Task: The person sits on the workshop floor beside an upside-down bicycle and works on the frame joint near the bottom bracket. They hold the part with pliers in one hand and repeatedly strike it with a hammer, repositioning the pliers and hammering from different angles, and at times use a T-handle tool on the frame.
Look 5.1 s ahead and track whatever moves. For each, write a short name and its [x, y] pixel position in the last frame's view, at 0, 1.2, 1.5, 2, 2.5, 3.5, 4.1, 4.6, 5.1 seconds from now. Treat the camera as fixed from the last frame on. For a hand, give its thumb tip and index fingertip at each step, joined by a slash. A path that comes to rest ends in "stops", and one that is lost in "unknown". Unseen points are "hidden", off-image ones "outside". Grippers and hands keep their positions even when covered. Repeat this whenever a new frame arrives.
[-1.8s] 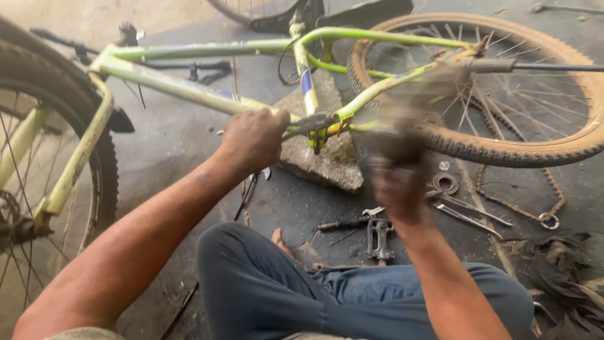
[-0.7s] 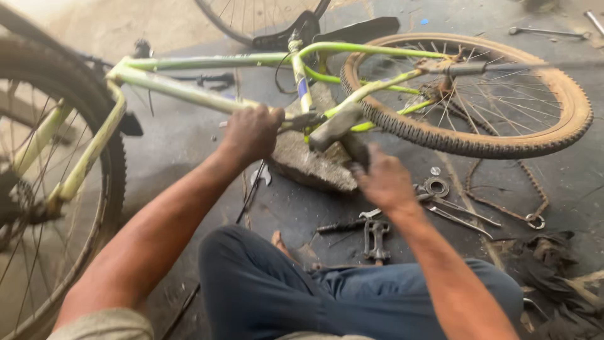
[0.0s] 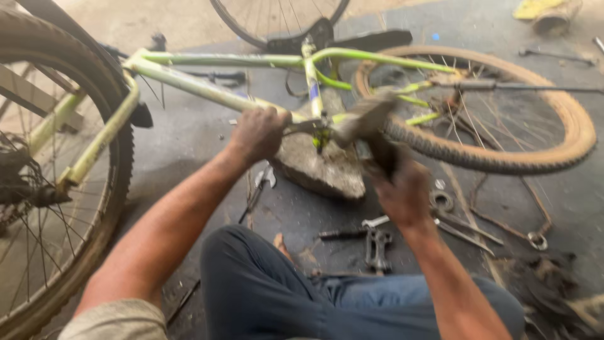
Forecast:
hammer with wooden handle: [376, 140] [337, 138] [356, 226] [365, 262] [365, 262] [365, 262] [365, 262] [369, 267] [362, 257]
metal pliers: [294, 127] [272, 124] [257, 127] [269, 127] [257, 132] [263, 130] [271, 130] [306, 113] [314, 108]
dark steel punch rod: hidden hidden hidden [272, 98] [250, 103] [260, 104] [271, 107] [326, 103] [328, 105]
left hand: [279, 126]/[282, 121] [271, 123]/[274, 115] [276, 136]/[272, 129] [288, 142]/[280, 141] [278, 141]/[272, 139] [283, 144]/[277, 142] [285, 148]/[279, 138] [293, 137]/[288, 129] [289, 125]/[288, 120]
right hand: [369, 169]/[386, 156] [359, 157]/[365, 142] [365, 246]/[381, 232] [371, 161]/[375, 150] [334, 118]/[355, 118] [335, 120]/[340, 116] [362, 138]/[358, 140] [355, 273]/[359, 261] [345, 264]/[353, 250]

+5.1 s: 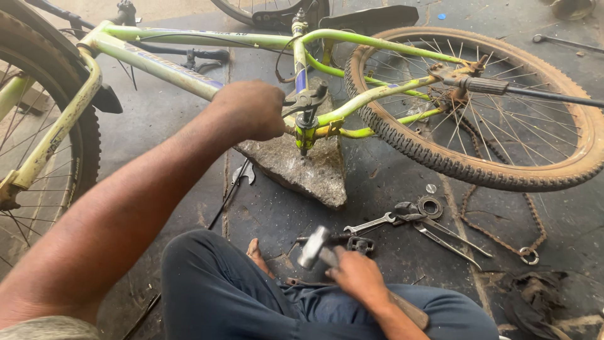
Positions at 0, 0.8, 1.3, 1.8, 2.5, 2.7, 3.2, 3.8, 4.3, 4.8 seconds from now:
hammer with wooden handle: [347, 268] [395, 87] [429, 146] [392, 182] [334, 76] [364, 147] [364, 263] [381, 267] [381, 267] [385, 258]
metal pliers: [300, 104] [301, 104] [278, 116] [276, 120] [285, 122] [267, 122] [270, 108] [313, 133] [310, 128] [291, 142]
dark steel punch rod: [316, 101] [321, 101] [305, 103] [300, 106] [305, 113] [281, 97] [279, 84] [330, 125] [326, 119] [318, 135]
lime green bicycle: [301, 80] [301, 80] [301, 80] [301, 80] [301, 80] [301, 80] [300, 82] [321, 107] [316, 101] [313, 105]
left hand: [270, 124]/[269, 117] [273, 119]/[277, 113] [257, 138]/[255, 128] [254, 144]/[255, 134] [264, 141]/[266, 133] [266, 146]/[261, 134] [280, 128]/[269, 116] [313, 156]/[297, 144] [311, 149]/[296, 139] [278, 157]/[269, 148]
right hand: [330, 271]/[339, 255] [390, 104]/[388, 91] [431, 149]/[430, 141] [396, 177]/[399, 168] [355, 112]/[365, 87] [370, 173]/[379, 149] [367, 249]/[379, 236] [443, 189]/[466, 177] [373, 247]/[384, 227] [382, 259]/[387, 249]

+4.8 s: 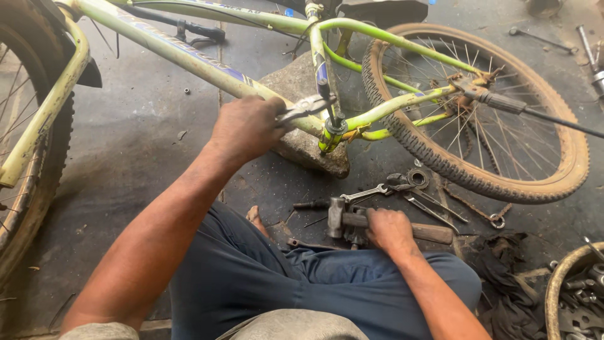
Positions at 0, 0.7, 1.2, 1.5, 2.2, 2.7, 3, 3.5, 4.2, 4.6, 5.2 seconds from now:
hammer with wooden handle: [377, 224] [455, 175] [394, 107] [357, 137] [407, 145] [498, 75] [477, 65] [400, 87] [399, 120] [500, 134] [344, 130]
metal pliers: [300, 110] [309, 116] [310, 118] [310, 115] [307, 115] [314, 110] [315, 109] [317, 110] [319, 111] [315, 114] [310, 114]
dark steel punch rod: [327, 104] [336, 112] [336, 114] [335, 111] [333, 106] [338, 104] [338, 103] [338, 109] [339, 111] [339, 111] [316, 93]
left hand: [287, 124]/[278, 115] [282, 125]/[281, 118] [282, 125]/[284, 120] [284, 126]/[286, 119] [284, 135]/[283, 126] [283, 125]/[291, 117] [284, 126]/[289, 118] [288, 126]/[292, 121] [292, 119]/[296, 116] [289, 124]/[292, 118] [284, 119]/[289, 114]
right hand: [369, 228]/[374, 219] [440, 192]/[441, 183] [402, 135]/[418, 114] [376, 144]/[388, 122] [401, 162]/[408, 147] [486, 93]/[502, 66] [470, 91]/[487, 64] [416, 125]/[430, 106] [399, 142]/[418, 110] [416, 129]/[436, 95] [369, 144]/[378, 114]

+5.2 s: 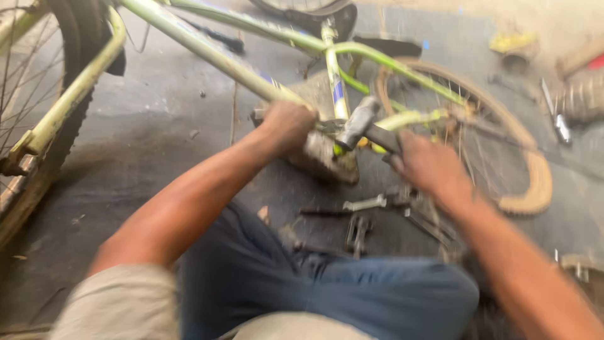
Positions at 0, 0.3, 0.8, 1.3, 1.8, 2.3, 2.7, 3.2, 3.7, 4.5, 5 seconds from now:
hammer with wooden handle: [377, 135] [426, 165] [362, 247] [369, 249] stops
metal pliers: [326, 126] [302, 114] [299, 118] [317, 115] [320, 114] [332, 110] [313, 109] [317, 116] [316, 119] [315, 118] [309, 120]
dark steel punch rod: [334, 107] [322, 97] [308, 93] [327, 92] [328, 93] [315, 86] [305, 81] [316, 75] [318, 75] [314, 77] [309, 84]
lime green bicycle: [337, 90] [337, 90] [338, 97] [339, 100] [340, 100] [353, 105] [345, 96] [343, 99] [345, 100] [341, 99] [337, 98]
left hand: [301, 128]/[305, 124] [303, 133]/[298, 121] [314, 133]/[308, 126] [327, 133]/[319, 128] [327, 134]/[319, 124] [341, 127]/[338, 117] [333, 118]/[341, 118] [332, 124]/[339, 121] [330, 126]/[337, 120] [331, 125]/[336, 121] [328, 129]/[329, 133]
right hand: [388, 154]/[398, 128] [417, 199]/[419, 175] [367, 237]/[381, 221] [376, 137]/[383, 134] [372, 133]/[391, 136] [389, 134]/[395, 127] [382, 128]/[391, 127] [384, 130]/[389, 128] [389, 126]/[398, 129] [385, 131]/[387, 127] [369, 151]/[363, 129]

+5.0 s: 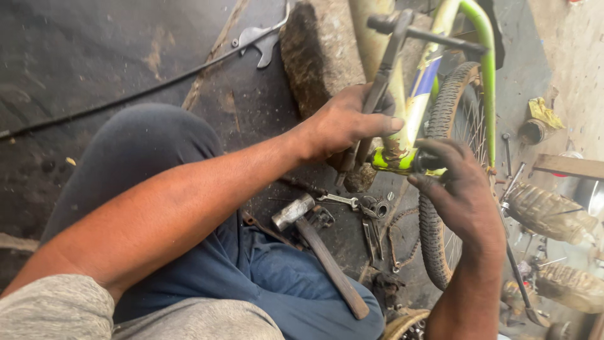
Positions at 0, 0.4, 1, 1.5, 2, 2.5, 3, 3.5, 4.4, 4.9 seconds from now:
hammer with wooden handle: [321, 253] [321, 253] [335, 236] [411, 267] [474, 281] [541, 245] [509, 304] outside [502, 278] [363, 216]
metal pliers: [379, 85] [354, 68] [422, 129] [423, 134] [423, 138] [421, 136] [420, 133] [421, 134] [408, 116] [323, 44]
dark steel punch rod: [427, 36] [400, 25] [440, 142] [440, 144] [440, 148] [436, 147] [435, 147] [432, 151] [426, 137] hidden
lime green bicycle: [427, 77] [429, 75] [434, 66] stops
left hand: [397, 124]/[385, 121] [378, 103]/[366, 98] [393, 142]/[381, 114] [392, 141]/[385, 113] [394, 129]/[389, 111] [395, 121]/[389, 111] [395, 119]/[392, 107] [399, 114]/[394, 101] [391, 94]/[388, 86] [291, 34]/[293, 21]
right hand: [408, 176]/[421, 143] [384, 219]/[406, 195] [314, 234]/[337, 215] [391, 255]/[400, 240] [454, 269]/[444, 259] [499, 238]/[510, 215] [499, 260]/[512, 237] [523, 284]/[535, 260] [457, 257]/[475, 243] [340, 219]/[345, 206]

